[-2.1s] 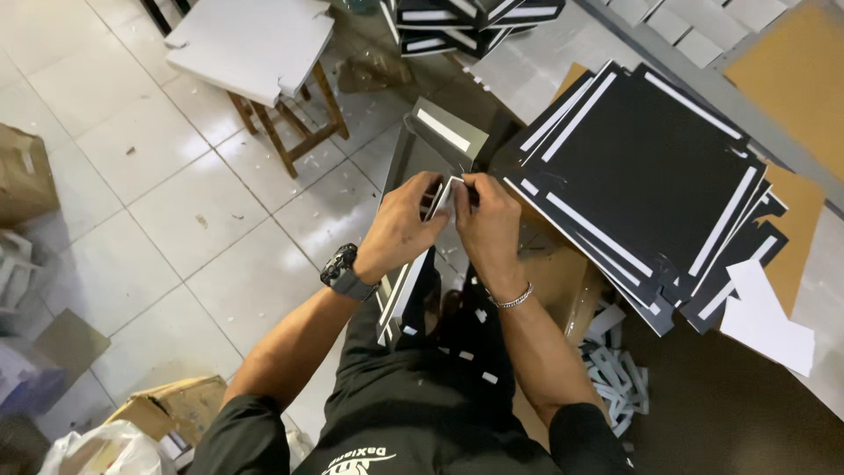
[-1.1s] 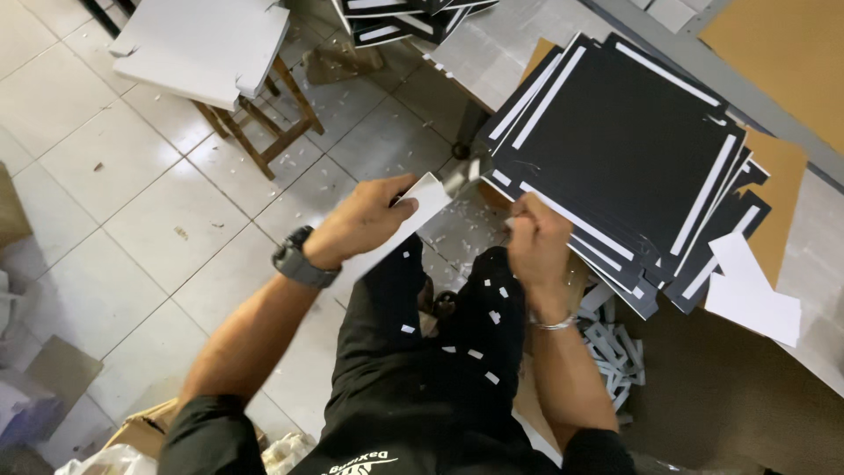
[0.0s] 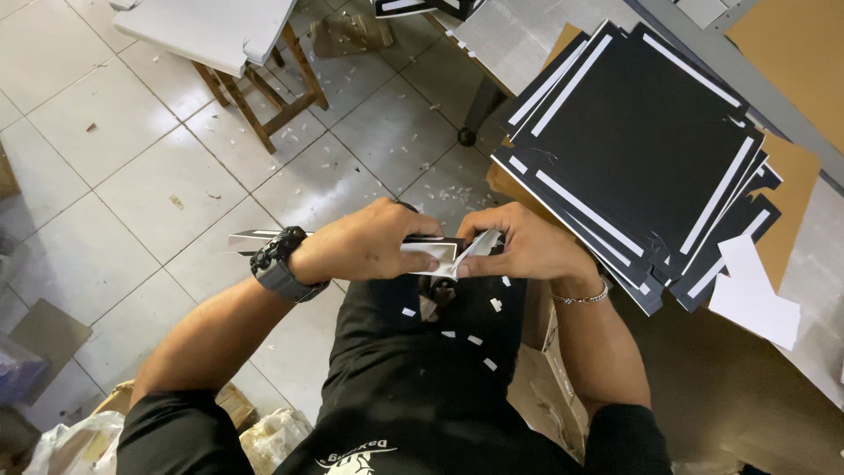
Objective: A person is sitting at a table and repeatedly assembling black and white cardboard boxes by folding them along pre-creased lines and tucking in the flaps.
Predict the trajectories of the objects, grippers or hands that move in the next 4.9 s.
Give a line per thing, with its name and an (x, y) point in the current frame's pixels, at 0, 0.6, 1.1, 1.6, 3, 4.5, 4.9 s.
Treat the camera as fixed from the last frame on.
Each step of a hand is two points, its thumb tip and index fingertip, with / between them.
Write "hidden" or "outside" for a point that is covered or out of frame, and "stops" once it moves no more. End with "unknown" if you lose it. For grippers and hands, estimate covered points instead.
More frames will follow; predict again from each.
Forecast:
black and white cardboard box blank: (376, 251) (378, 258) (379, 263) (384, 267) (431, 202) (426, 242) (424, 241)
left hand: (434, 260)/(439, 249) (436, 271)/(441, 264) (448, 291)/(449, 274) (459, 291)/(455, 276) (386, 223)/(402, 198) (465, 215)/(464, 191) (461, 209)/(462, 187)
right hand: (455, 274)/(460, 259) (452, 286)/(462, 275) (455, 290)/(470, 280) (458, 291)/(467, 268) (564, 177)/(550, 157) (471, 208)/(467, 210) (465, 202)/(467, 209)

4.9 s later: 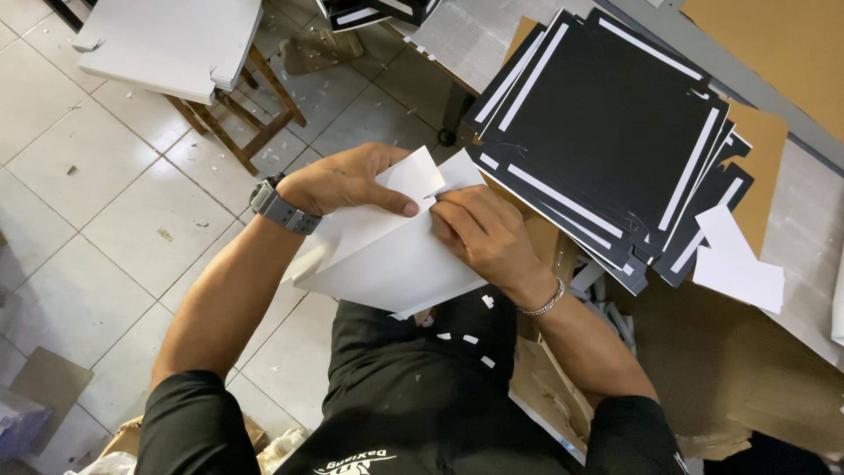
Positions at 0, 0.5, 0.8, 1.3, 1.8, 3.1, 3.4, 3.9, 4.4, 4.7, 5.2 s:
black and white cardboard box blank: (396, 248) (412, 214) (413, 236) (437, 252) (464, 249) (474, 249) (460, 233) (396, 181) (393, 231) (382, 247) (387, 244)
left hand: (427, 213)/(429, 190) (397, 208)/(408, 190) (405, 212)/(391, 206) (421, 257)/(413, 227) (422, 280)/(416, 255) (420, 268)/(415, 256) (411, 248)/(398, 238) (326, 197)/(307, 191) (304, 228)/(346, 198) (410, 204)/(393, 208) (400, 211)/(377, 222)
right hand: (430, 205)/(433, 212) (451, 213)/(464, 174) (444, 200)/(455, 205) (444, 238)/(463, 236) (435, 252)/(457, 251) (425, 245)/(444, 248) (435, 226)/(448, 216) (523, 194)/(532, 166) (478, 194)/(482, 191) (452, 167)/(478, 149) (415, 190)/(414, 186)

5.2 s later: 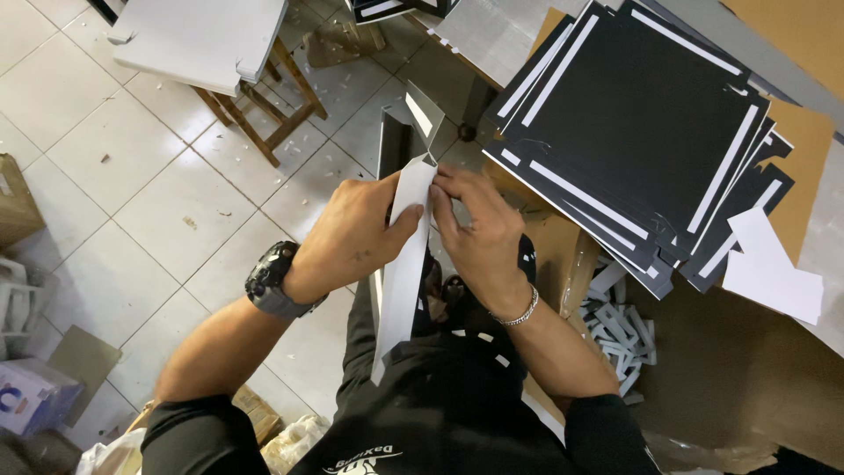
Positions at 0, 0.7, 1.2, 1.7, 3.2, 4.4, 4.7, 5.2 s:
black and white cardboard box blank: (405, 237) (415, 192) (422, 239) (422, 257) (386, 259) (434, 224) (440, 224) (422, 222)
left hand: (419, 205)/(396, 215) (389, 204)/(407, 196) (407, 241)/(419, 234) (413, 257)/(425, 252) (432, 269)/(434, 247) (375, 205)/(374, 172) (353, 240)/(369, 197) (456, 241)/(457, 201)
right hand: (435, 183)/(434, 180) (463, 197)/(478, 156) (439, 247)/(443, 227) (439, 272)/(445, 263) (445, 280)/(453, 272) (549, 174)/(536, 163) (554, 167)/(541, 160) (470, 187)/(466, 172)

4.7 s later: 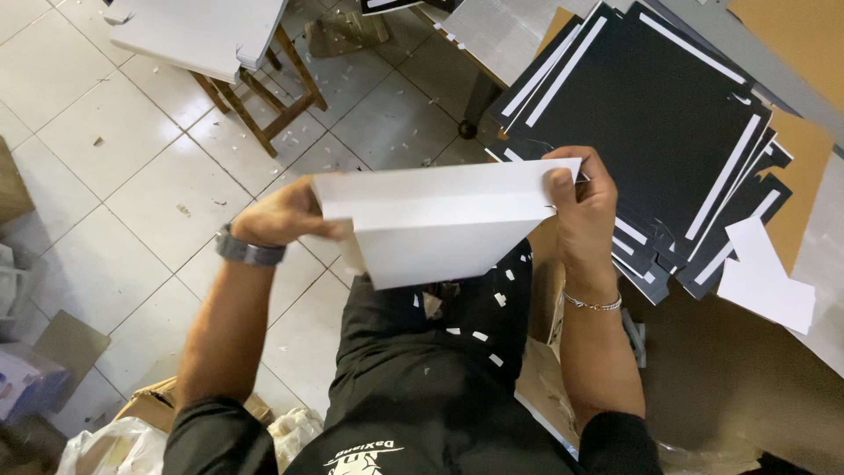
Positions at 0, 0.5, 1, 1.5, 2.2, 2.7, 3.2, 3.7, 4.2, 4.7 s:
black and white cardboard box blank: (442, 222) (424, 219) (411, 250) (417, 256) (447, 234) (451, 243) (467, 253) (487, 260) (487, 260) (499, 248)
left hand: (352, 235)/(370, 191) (457, 239)/(459, 199) (434, 224)/(425, 204) (440, 228)/(427, 214) (422, 213)/(417, 196) (425, 239)/(441, 212) (424, 282)/(431, 250) (420, 286)/(426, 266) (422, 281)/(421, 267) (423, 276)/(425, 262)
right hand: (558, 168)/(546, 160) (475, 186)/(470, 170) (442, 218)/(439, 215) (446, 224)/(441, 224) (550, 183)/(541, 207) (463, 224)/(468, 226) (450, 254)/(457, 254) (448, 259)/(456, 264) (444, 260)/(456, 262) (442, 252)/(456, 258)

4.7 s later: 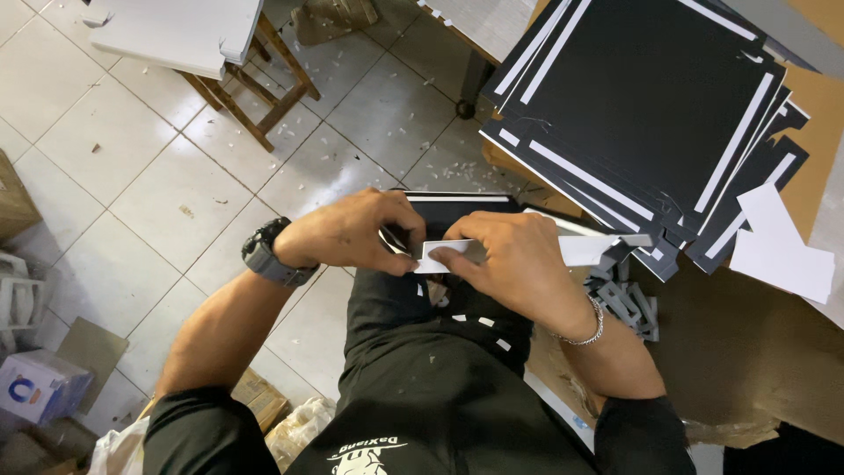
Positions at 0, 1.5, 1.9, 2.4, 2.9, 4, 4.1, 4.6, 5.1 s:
black and white cardboard box blank: (494, 237) (485, 261) (490, 252) (491, 255) (492, 260) (468, 227) (462, 236) (400, 256) (415, 265)
left hand: (418, 271)/(419, 257) (424, 270)/(421, 262) (419, 288)/(415, 278) (415, 288)/(408, 278) (418, 287)/(406, 281) (429, 277)/(424, 255) (431, 276)/(423, 252) (410, 204)/(407, 198) (434, 200)/(433, 197)
right hand: (435, 246)/(450, 251) (448, 250)/(465, 255) (439, 256)/(455, 263) (435, 258)/(451, 265) (437, 266)/(454, 268) (436, 249)/(449, 252) (435, 249)/(453, 251) (475, 185)/(486, 165) (443, 171)/(444, 174)

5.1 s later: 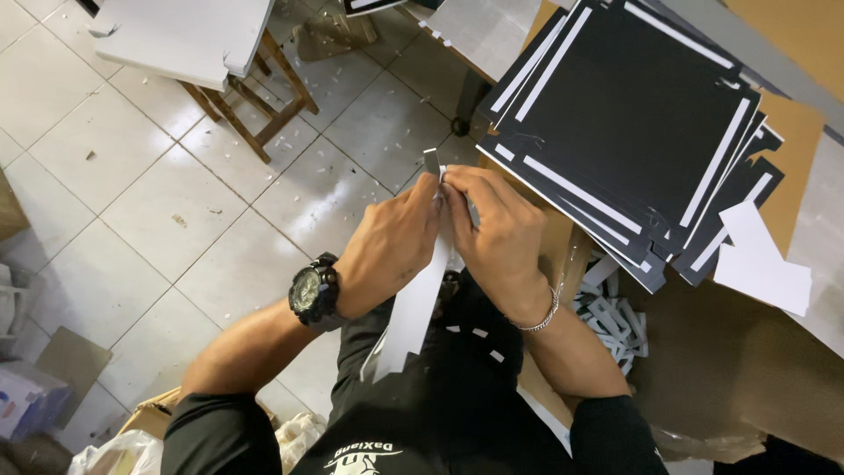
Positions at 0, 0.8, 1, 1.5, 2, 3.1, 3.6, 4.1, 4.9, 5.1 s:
black and white cardboard box blank: (415, 270) (400, 244) (413, 254) (389, 266) (403, 243) (401, 222) (402, 223) (393, 219) (385, 215) (384, 209)
left hand: (434, 209)/(433, 206) (419, 236)/(419, 217) (420, 231)/(423, 215) (422, 231)/(442, 216) (426, 204)/(445, 188) (447, 227)/(449, 198) (453, 222)/(457, 206) (449, 218)/(460, 208) (442, 216)/(444, 212) (446, 225)/(444, 216)
right hand: (445, 180)/(445, 184) (459, 215)/(440, 182) (463, 217)/(455, 208) (469, 219)/(466, 216) (462, 209)/(452, 197) (465, 218)/(464, 193) (468, 220)/(468, 193) (466, 214)/(467, 191) (452, 219)/(457, 202) (450, 226)/(459, 210)

